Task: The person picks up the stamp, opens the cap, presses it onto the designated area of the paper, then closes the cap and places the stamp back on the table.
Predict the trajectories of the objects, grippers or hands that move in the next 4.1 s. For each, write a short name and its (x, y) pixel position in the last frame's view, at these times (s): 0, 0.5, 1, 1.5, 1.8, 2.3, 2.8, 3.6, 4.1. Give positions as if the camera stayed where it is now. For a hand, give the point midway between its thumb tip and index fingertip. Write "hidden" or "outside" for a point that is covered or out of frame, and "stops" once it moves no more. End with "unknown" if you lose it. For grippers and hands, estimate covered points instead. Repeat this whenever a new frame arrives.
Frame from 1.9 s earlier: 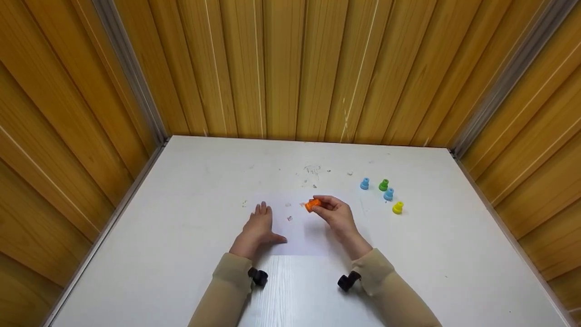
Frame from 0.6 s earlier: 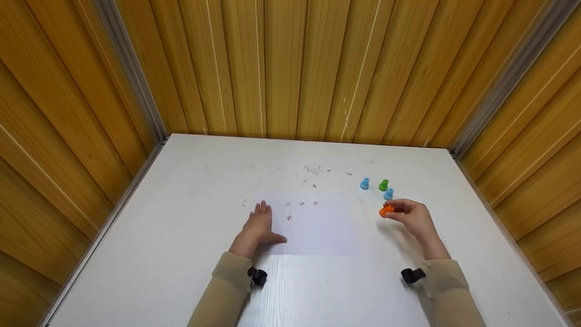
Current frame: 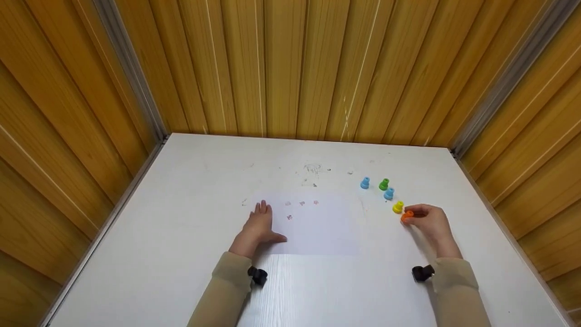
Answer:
right hand: (410, 218) (410, 221) (409, 210) (378, 182) (372, 179) (370, 181) (369, 182) stops

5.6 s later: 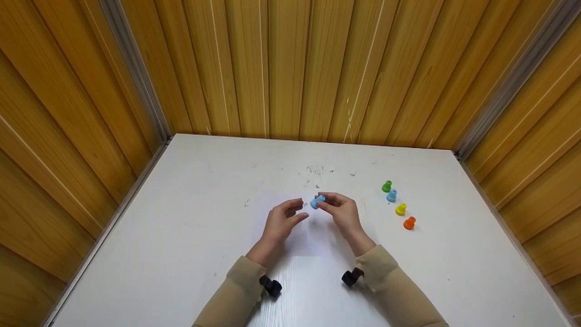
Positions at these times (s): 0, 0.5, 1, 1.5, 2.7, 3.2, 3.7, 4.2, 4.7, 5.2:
light blue stamp: (318, 201) (309, 206) (309, 206) (309, 206) (311, 204) (309, 210) stops
light blue stamp cap: (314, 204) (304, 208) (304, 208) (303, 208) (279, 195) stops
left hand: (310, 210) (312, 211) (310, 210) (311, 211) (287, 199) stops
right hand: (322, 202) (313, 207) (313, 207) (313, 207) (315, 206) (313, 214) (312, 217) stops

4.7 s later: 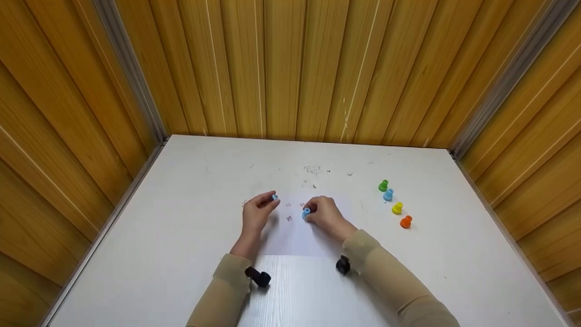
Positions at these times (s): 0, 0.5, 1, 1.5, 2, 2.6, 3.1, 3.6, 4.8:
light blue stamp: (306, 213) (306, 213) (306, 213) (305, 213) (307, 206) (318, 198) (308, 207) stops
light blue stamp cap: (274, 197) (274, 197) (274, 197) (274, 197) (275, 196) (288, 201) (299, 210) stops
left hand: (282, 199) (281, 200) (281, 200) (281, 200) (282, 199) (294, 205) (305, 213) stops
right hand: (310, 219) (309, 219) (310, 219) (310, 219) (310, 211) (320, 201) (311, 210) stops

